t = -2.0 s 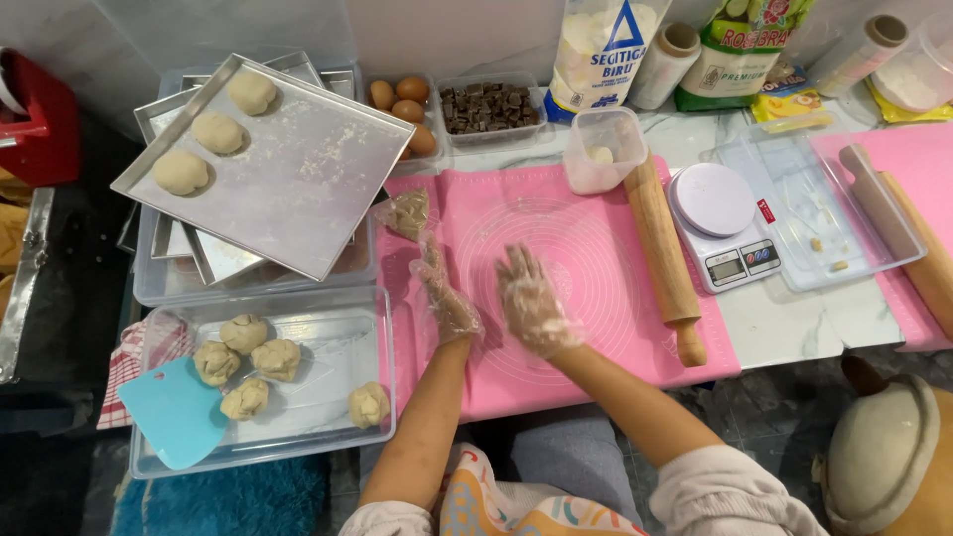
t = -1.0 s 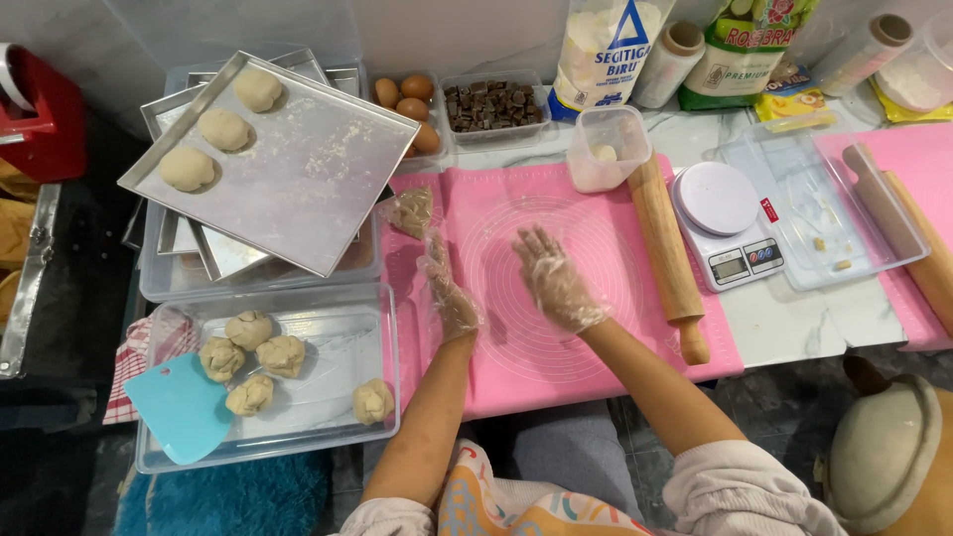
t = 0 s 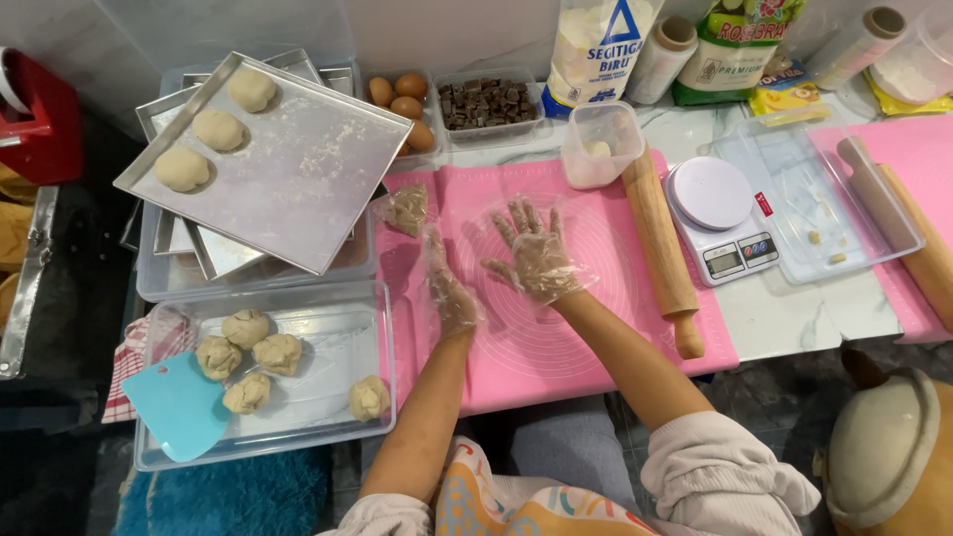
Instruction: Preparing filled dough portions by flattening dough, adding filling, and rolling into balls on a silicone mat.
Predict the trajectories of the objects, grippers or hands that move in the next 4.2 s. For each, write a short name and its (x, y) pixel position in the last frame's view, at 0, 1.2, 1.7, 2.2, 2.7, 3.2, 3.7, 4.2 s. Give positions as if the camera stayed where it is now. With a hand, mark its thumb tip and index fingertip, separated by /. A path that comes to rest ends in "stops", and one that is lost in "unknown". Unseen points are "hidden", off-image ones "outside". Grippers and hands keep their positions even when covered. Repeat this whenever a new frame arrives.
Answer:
left hand: (450, 266)/(432, 238) (583, 318)/(565, 294) (589, 345)/(577, 355) (485, 274)/(487, 266) (487, 281)/(471, 252) (485, 295)/(486, 265) (479, 216)/(488, 186) (427, 237)/(436, 200)
right hand: (482, 258)/(495, 209) (636, 211)/(571, 181) (600, 216)/(552, 204) (527, 233)/(537, 204) (487, 265)/(502, 221) (592, 198)/(535, 182) (578, 187)/(538, 181) (518, 211)/(518, 199)

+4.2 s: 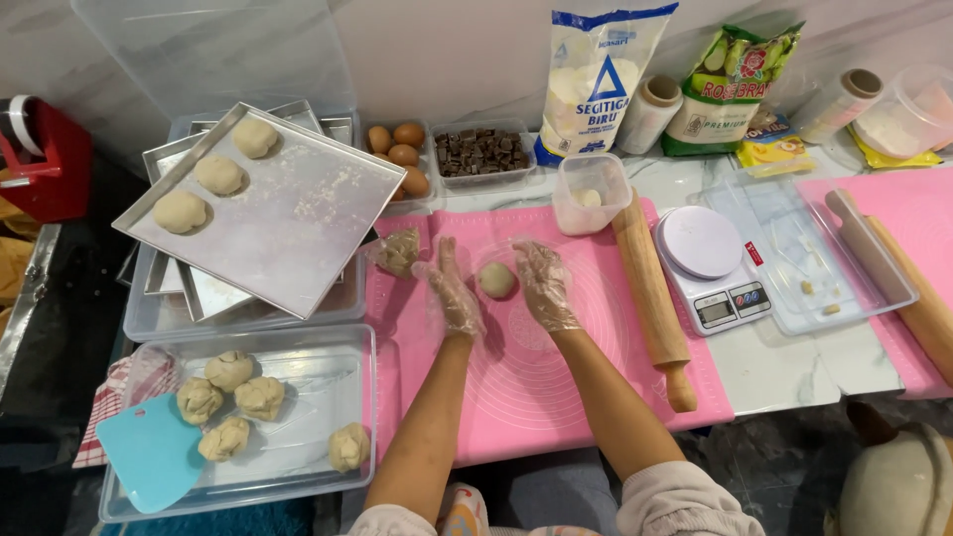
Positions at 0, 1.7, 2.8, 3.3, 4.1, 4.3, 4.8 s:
smooth pale dough ball: (496, 280) (496, 280) (498, 270) (506, 259) (507, 277) (513, 276) (495, 278)
left hand: (421, 282)/(431, 245) (459, 277)/(457, 245) (414, 267)/(423, 238) (465, 276)/(470, 245) (448, 282)/(447, 245) (477, 297)/(479, 269) (462, 290)/(451, 257)
right hand: (512, 258)/(512, 246) (524, 236)/(511, 219) (492, 283)/(488, 261) (517, 234)/(503, 226) (492, 274)/(504, 256) (509, 253)/(501, 247) (483, 299)/(496, 266)

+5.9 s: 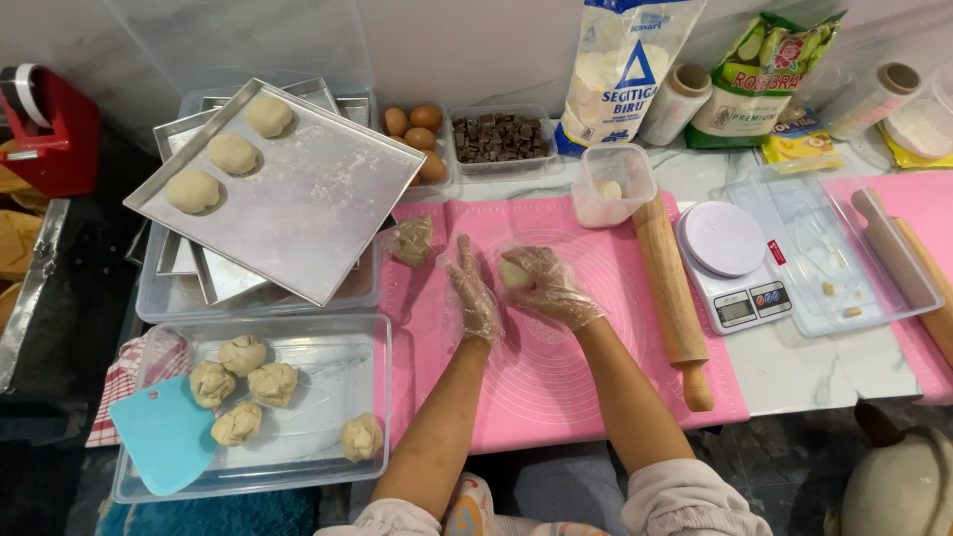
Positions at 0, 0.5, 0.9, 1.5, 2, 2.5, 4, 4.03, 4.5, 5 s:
left hand: (446, 267)/(451, 238) (471, 279)/(460, 248) (451, 270)/(445, 242) (471, 266)/(468, 228) (447, 263)/(442, 237) (438, 266)/(425, 237) (445, 292)/(448, 261) (445, 293)/(446, 262) (446, 301)/(431, 266) (432, 301)/(427, 266)
right hand: (506, 298)/(505, 255) (534, 244)/(505, 238) (515, 259)/(502, 245) (577, 217)/(568, 208) (606, 195)/(611, 181) (633, 249)/(619, 237) (614, 201)/(617, 193) (618, 195)/(619, 187) (620, 232)/(608, 221) (534, 254)/(534, 255)

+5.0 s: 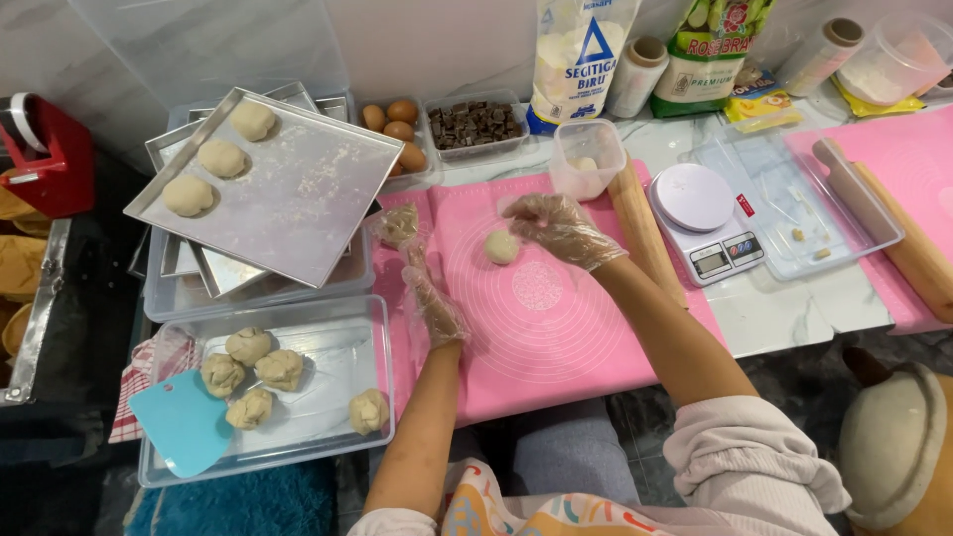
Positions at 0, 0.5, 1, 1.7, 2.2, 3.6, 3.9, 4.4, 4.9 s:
smooth pale dough ball: (502, 247) (500, 249) (499, 251) (495, 224) hidden (486, 242) (486, 247) (498, 242) (497, 232)
left hand: (419, 277)/(412, 247) (407, 276)/(407, 249) (454, 267)/(433, 246) (485, 229)/(472, 219) (453, 231)/(457, 216) (427, 237)/(437, 210) (427, 237)/(444, 207) (421, 241)/(440, 215) (503, 230)/(486, 215)
right hand: (509, 224)/(509, 225) (469, 280)/(470, 235) (498, 251)/(491, 229) (508, 211)/(498, 201) (496, 213)/(496, 193) (492, 236)/(486, 227) (475, 268)/(484, 230) (486, 250)/(495, 228) (504, 223)/(502, 209)

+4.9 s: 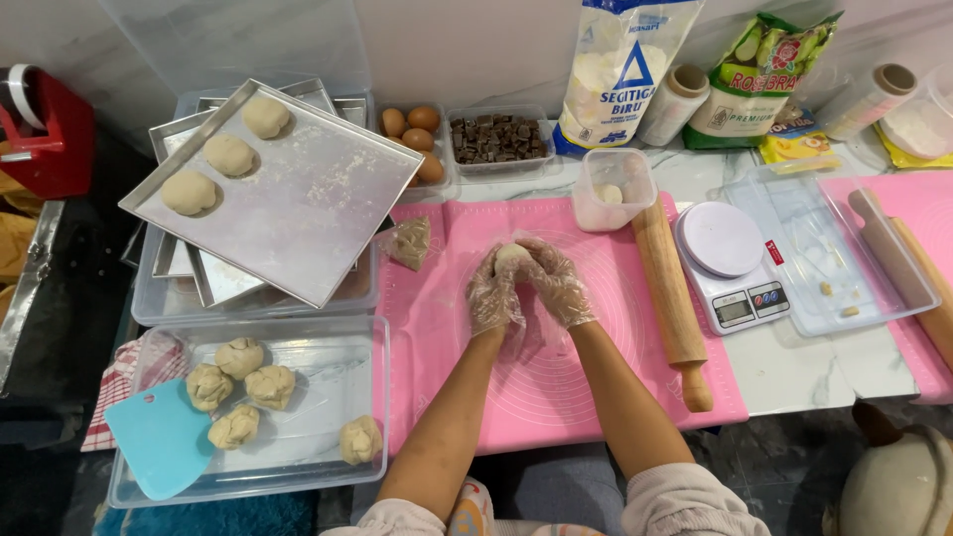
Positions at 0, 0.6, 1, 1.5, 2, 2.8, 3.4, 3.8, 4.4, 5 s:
smooth pale dough ball: (512, 259) (511, 254) (515, 271) (519, 277) (502, 272) (517, 295) (532, 268) (517, 276) hidden hidden
left hand: (518, 256)/(501, 238) (517, 253)/(508, 246) (520, 260)/(516, 256) (500, 262)/(493, 247) (467, 270)/(459, 240) (443, 265)/(449, 233) (458, 264)/(480, 227) (477, 260)/(498, 225) (448, 261)/(455, 231) (468, 265)/(468, 234)
right hand: (521, 252)/(519, 235) (522, 258)/(521, 234) (522, 267)/(514, 258) (542, 251)/(527, 245) (541, 256)/(520, 234) (504, 307)/(504, 280) (546, 234)/(527, 220) (544, 251)/(534, 232) (511, 291)/(502, 262) (500, 313)/(502, 269)

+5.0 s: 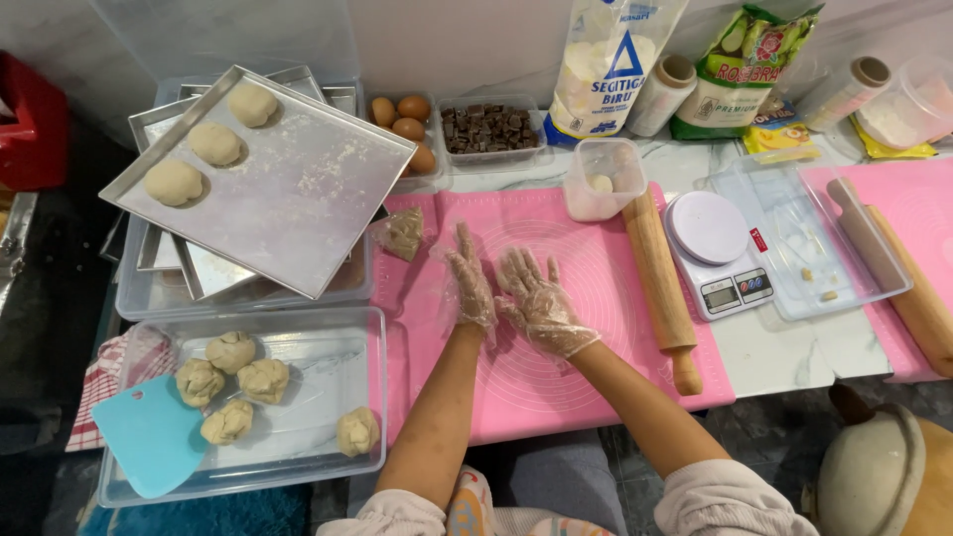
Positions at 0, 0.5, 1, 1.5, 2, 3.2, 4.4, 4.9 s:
smooth pale dough ball: hidden (512, 279) (519, 277) (519, 272) (517, 271) (523, 264) (513, 260) (527, 254)
left hand: (461, 258)/(461, 226) (442, 256)/(454, 224) (454, 259)/(457, 227) (465, 269)/(468, 241) (478, 274)/(478, 243) (469, 267)/(480, 241) (486, 236)/(487, 223) (532, 249)/(520, 240)
right hand: (494, 306)/(495, 261) (498, 295)/(508, 261) (508, 283)/(507, 263) (520, 238)/(514, 235) (515, 285)/(510, 254) (534, 241)/(529, 221) (507, 263)/(507, 243) (539, 222)/(521, 218)

